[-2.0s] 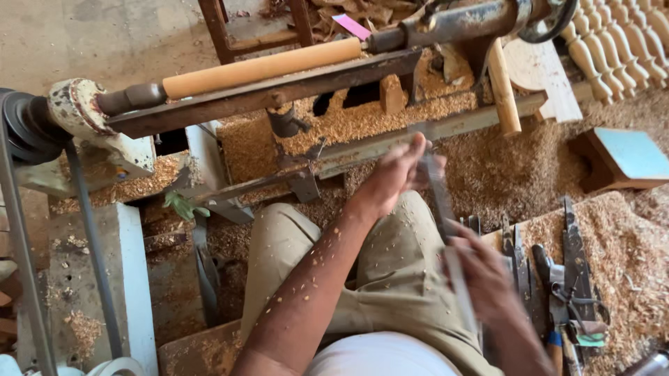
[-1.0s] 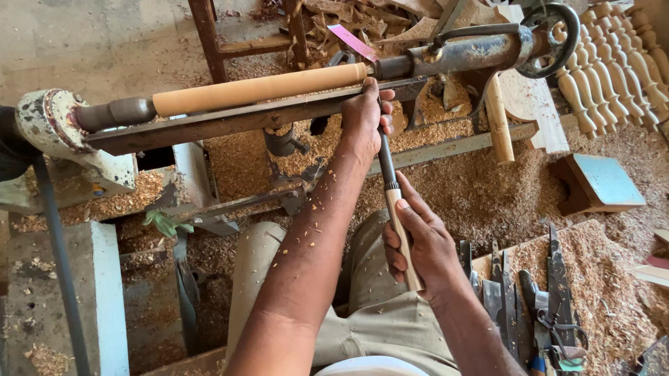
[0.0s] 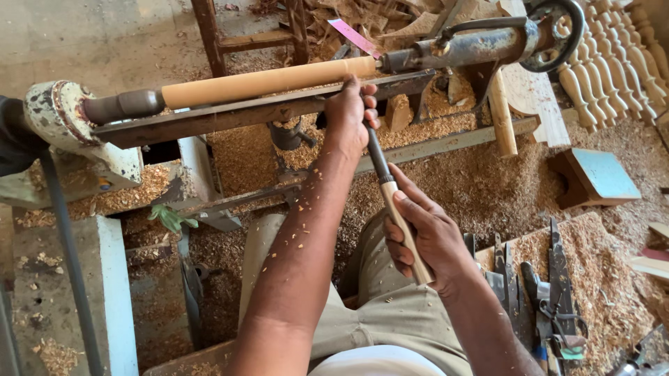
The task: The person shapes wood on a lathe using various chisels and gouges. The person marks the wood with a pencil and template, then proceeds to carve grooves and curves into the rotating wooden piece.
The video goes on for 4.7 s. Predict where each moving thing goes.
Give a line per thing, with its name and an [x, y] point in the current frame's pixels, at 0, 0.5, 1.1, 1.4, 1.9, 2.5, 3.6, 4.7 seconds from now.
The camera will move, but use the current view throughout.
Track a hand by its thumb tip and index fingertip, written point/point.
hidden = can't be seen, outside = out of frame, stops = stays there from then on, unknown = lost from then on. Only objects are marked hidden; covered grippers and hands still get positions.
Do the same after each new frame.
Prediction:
long gouge with pale wooden handle: [386, 180] [366, 191] [344, 193] [367, 186] [397, 177] [416, 172] [400, 173] [332, 195]
left hand: [351, 77]/[371, 91] [328, 79]/[352, 93] [307, 83]/[328, 98] [328, 75]/[352, 92] [360, 74]/[377, 88] [376, 65]/[398, 83] [353, 70]/[376, 85] [290, 86]/[314, 100]
right hand: [400, 195]/[392, 164] [374, 205]/[369, 172] [357, 209]/[352, 177] [379, 199]/[371, 168] [415, 187]/[400, 158] [439, 184]/[420, 155] [417, 184]/[400, 156] [335, 213]/[331, 180]

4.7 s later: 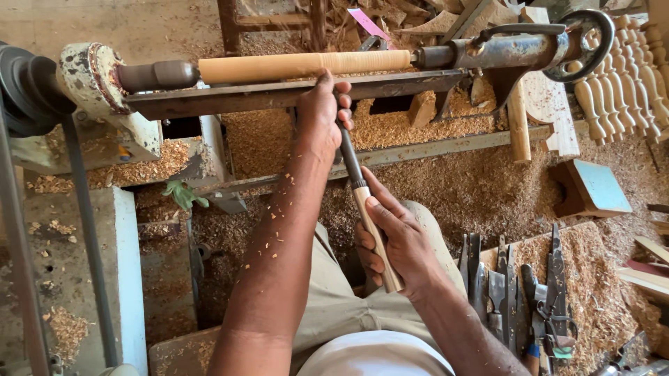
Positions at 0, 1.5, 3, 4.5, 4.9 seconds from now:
long gouge with pale wooden handle: [359, 185] [379, 186] [345, 187] [296, 203] [282, 206]
left hand: [324, 70]/[347, 87] [348, 73]/[368, 91] [304, 71]/[327, 89] [251, 84]/[275, 100] [237, 86]/[262, 102]
right hand: [370, 202]/[363, 169] [399, 201]/[388, 171] [357, 205]/[349, 171] [296, 223]/[291, 187] [280, 230]/[279, 192]

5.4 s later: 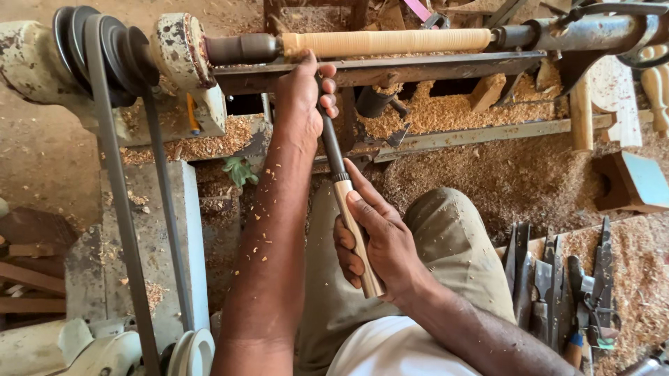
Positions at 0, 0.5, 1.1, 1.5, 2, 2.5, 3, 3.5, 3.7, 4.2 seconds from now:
long gouge with pale wooden handle: [341, 179] [367, 174] [403, 165] [402, 165] [380, 168] [366, 170] [352, 173] [353, 179] [369, 174] [426, 169]
left hand: [307, 53]/[330, 71] [336, 47]/[356, 68] [376, 46]/[395, 64] [376, 44]/[394, 62] [349, 51]/[369, 69] [337, 45]/[358, 66] [320, 46]/[341, 64] [317, 44]/[338, 66] [336, 44]/[355, 65] [409, 49]/[425, 68]
right hand: [353, 198]/[347, 162] [387, 190]/[376, 158] [431, 181]/[415, 149] [423, 181]/[409, 147] [398, 183]/[387, 151] [380, 186]/[371, 153] [367, 188]/[359, 155] [373, 194]/[360, 160] [393, 189]/[380, 155] [450, 184]/[435, 153]

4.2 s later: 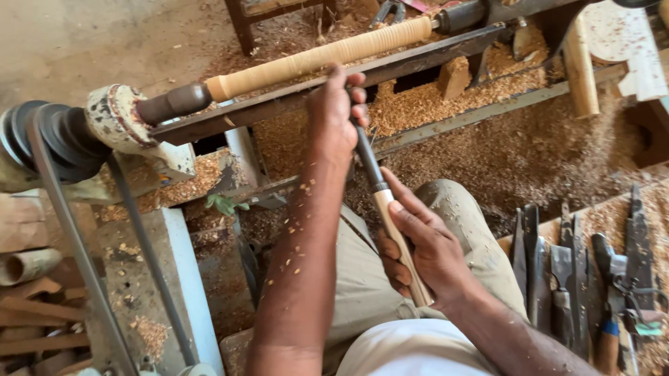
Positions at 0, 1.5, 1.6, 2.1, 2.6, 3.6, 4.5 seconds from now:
long gouge with pale wooden handle: [380, 188] [504, 159] [511, 157] outside outside hidden [584, 219]
wide flat chisel with dark handle: [561, 296] [561, 296] [561, 296] [561, 296] [561, 296] [561, 296] [298, 157]
left hand: [339, 66]/[361, 81] [380, 50]/[400, 69] [389, 50]/[407, 68] [481, 97]/[457, 108] [428, 108]/[412, 119] [405, 205]/[399, 206] [258, 97]/[278, 101]
right hand: [395, 208]/[384, 172] [458, 190]/[436, 157] [466, 189]/[444, 157] [590, 264]/[613, 243] [644, 319]/[662, 309] [520, 261]/[537, 236] [281, 152]/[281, 122]

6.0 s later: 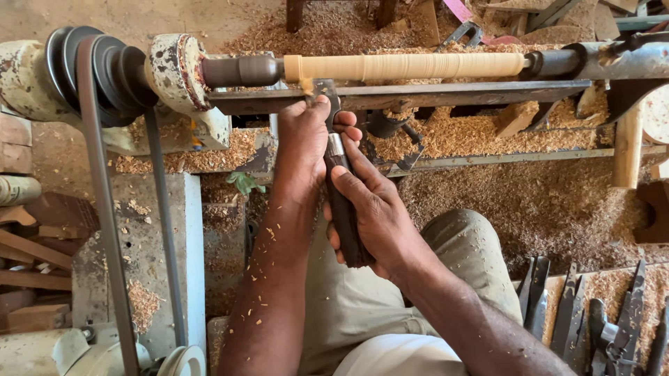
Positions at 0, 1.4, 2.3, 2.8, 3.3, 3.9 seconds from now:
wide flat chisel with dark handle: [340, 172] [379, 174] [400, 175] [424, 175] [436, 177] [460, 177]
left hand: [321, 94]/[336, 104] [372, 93]/[386, 104] [398, 93]/[412, 106] [425, 97]/[436, 107] [436, 95]/[447, 107] [458, 96]/[470, 106]
right hand: [341, 172]/[344, 134] [401, 171]/[394, 136] [432, 174]/[423, 139] [458, 173]/[449, 138] [475, 175]/[462, 139] [504, 174]/[490, 139]

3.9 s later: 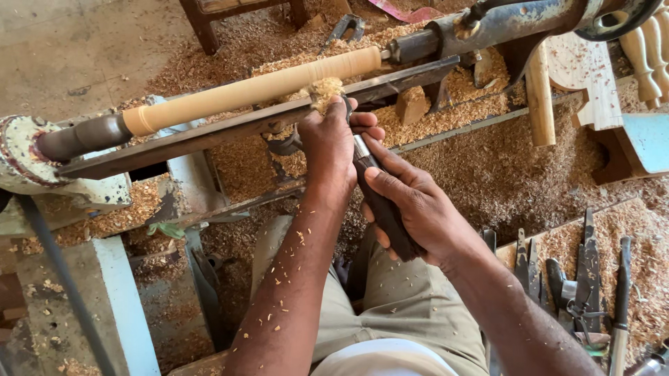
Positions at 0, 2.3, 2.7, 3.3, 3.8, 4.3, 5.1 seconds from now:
wide flat chisel with dark handle: [369, 172] [492, 339] [503, 331] [503, 331] [503, 331] [503, 331] hidden
curved wooden template board: hidden hidden [640, 128] [640, 128] [645, 97] outside [268, 188]
pencil: hidden hidden hidden [451, 111] [593, 160] [555, 160] [434, 158]
right hand: [372, 172]/[365, 134] [488, 365]/[498, 361] [500, 239]/[500, 234] [448, 137]/[451, 136] [618, 148]/[630, 128] [653, 123]/[657, 118] [404, 182]/[393, 185]

